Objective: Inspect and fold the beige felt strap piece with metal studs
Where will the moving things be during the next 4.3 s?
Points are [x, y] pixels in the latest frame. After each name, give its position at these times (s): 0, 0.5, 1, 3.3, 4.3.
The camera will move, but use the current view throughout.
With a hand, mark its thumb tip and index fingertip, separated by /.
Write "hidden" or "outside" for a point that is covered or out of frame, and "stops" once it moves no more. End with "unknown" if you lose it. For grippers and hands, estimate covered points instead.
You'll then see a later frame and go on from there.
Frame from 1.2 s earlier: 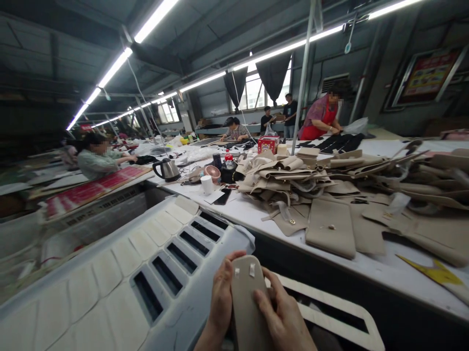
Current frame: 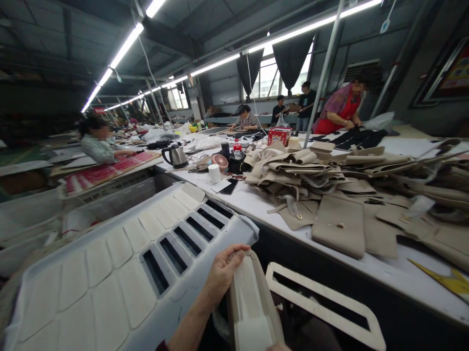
beige strap piece with metal studs: [251, 307] [249, 295] [255, 301] [228, 327] [246, 300]
left hand: [246, 251]/[250, 250] [252, 261]/[249, 249] [248, 257]/[249, 248] outside/[211, 309] [235, 277]/[240, 288]

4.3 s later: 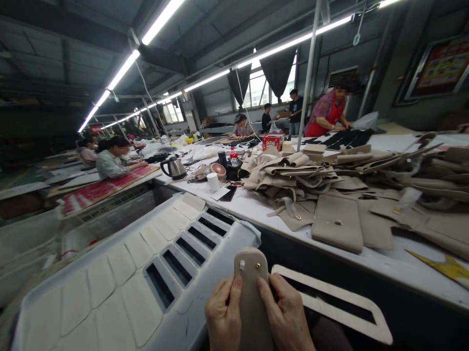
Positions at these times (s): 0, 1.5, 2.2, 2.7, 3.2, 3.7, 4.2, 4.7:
beige strap piece with metal studs: [252, 300] [261, 290] [260, 310] [264, 303] [269, 309] [264, 312] [271, 319] [268, 311]
left hand: [239, 279]/[245, 290] [273, 306]/[250, 260] [265, 323]/[254, 260] [261, 285]/[259, 261] [267, 287]/[266, 265] [280, 323]/[265, 258] [276, 294]/[265, 258] [257, 281]/[254, 267]
right hand: [261, 280]/[264, 299] [272, 319]/[264, 318] [274, 295]/[265, 297] [274, 339]/[263, 331] [282, 340]/[271, 340] [267, 278]/[271, 285] [265, 265]/[269, 269] [275, 284]/[276, 284]

